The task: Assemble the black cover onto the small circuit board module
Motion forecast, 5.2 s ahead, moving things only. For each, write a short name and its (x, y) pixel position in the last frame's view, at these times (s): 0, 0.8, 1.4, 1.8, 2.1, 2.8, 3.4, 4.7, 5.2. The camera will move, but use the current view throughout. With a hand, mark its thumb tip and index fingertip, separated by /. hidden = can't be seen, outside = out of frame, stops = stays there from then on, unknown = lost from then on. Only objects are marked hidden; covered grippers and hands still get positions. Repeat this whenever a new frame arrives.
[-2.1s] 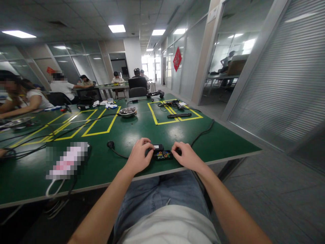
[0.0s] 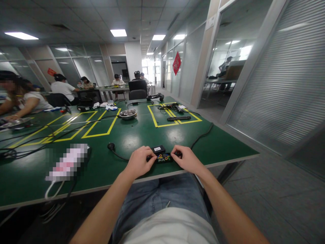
black plastic cover with white label: (159, 149) (162, 146) (165, 151) (165, 155) (160, 149) (155, 141) stops
left hand: (154, 157)/(154, 161) (157, 153)/(160, 147) (158, 157)/(163, 154) (159, 160)/(162, 156) (153, 153)/(154, 151) (155, 159)/(156, 160) (155, 157)/(157, 159) (152, 158)/(153, 161) (158, 142)/(152, 140)

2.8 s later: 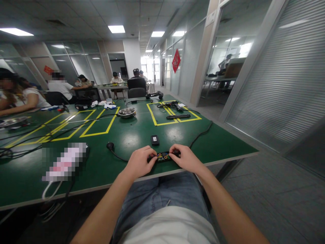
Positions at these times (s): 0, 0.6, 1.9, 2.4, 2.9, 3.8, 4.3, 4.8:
black plastic cover with white label: (155, 140) (155, 140) (155, 140) (155, 139) (160, 146) stops
left hand: (155, 157)/(156, 159) (155, 156)/(156, 158) (152, 157)/(153, 160) (157, 141)/(152, 139) (157, 151)/(159, 146) (153, 149)/(153, 147) (153, 156)/(154, 159) (153, 155)/(153, 160)

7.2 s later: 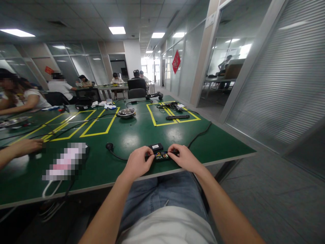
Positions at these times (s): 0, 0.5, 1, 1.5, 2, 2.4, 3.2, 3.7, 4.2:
black plastic cover with white label: (156, 147) (156, 147) (157, 146) (161, 148) (163, 154) (154, 144) (155, 147) stops
left hand: (151, 156)/(152, 158) (151, 156)/(152, 160) (153, 148)/(155, 145) (156, 152)/(158, 148) (158, 158)/(160, 155) (149, 149)/(150, 147) (152, 156)/(152, 158) (151, 155)/(152, 157) (151, 152)/(154, 153)
right hand: (167, 153)/(167, 155) (169, 153)/(169, 156) (170, 154)/(169, 156) (172, 156)/(167, 146) (169, 157)/(164, 152) (168, 156)/(167, 151) (168, 153)/(167, 154) (168, 152)/(167, 154) (169, 153)/(169, 156)

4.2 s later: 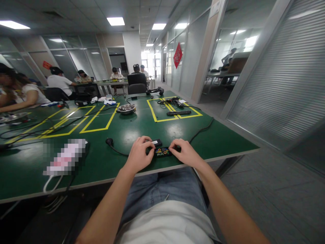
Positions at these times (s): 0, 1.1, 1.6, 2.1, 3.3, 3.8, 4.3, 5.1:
black plastic cover with white label: (156, 143) (165, 149) (164, 149) (157, 143) (157, 143) (157, 143) (155, 142) (166, 148)
left hand: (152, 148)/(155, 149) (159, 154)/(162, 149) (159, 154)/(161, 150) (151, 147)/(152, 148) (154, 151)/(154, 155) (155, 151)/(154, 154) (153, 146)/(155, 144) (162, 153)/(166, 148)

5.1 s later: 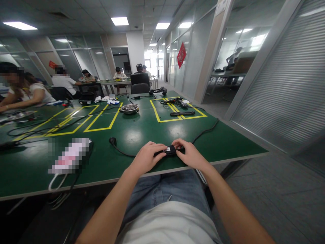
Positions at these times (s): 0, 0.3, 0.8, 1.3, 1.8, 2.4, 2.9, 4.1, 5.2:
black plastic cover with white label: (169, 149) (169, 149) (167, 146) (167, 149) (166, 148) (161, 144) (161, 144) (167, 150) (160, 145)
left hand: (165, 154)/(169, 149) (166, 153)/(168, 150) (162, 148)/(165, 146) (164, 152)/(166, 150) (160, 150)/(162, 146) (156, 153)/(157, 154) (156, 150)/(156, 153) (163, 154)/(167, 151) (155, 151)/(156, 153)

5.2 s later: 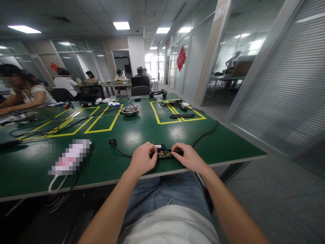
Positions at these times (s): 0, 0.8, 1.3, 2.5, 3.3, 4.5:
left hand: (155, 152)/(156, 154) (156, 152)/(157, 154) (153, 147)/(154, 143) (155, 148)/(156, 145) (157, 153)/(157, 156) (153, 147)/(156, 145)

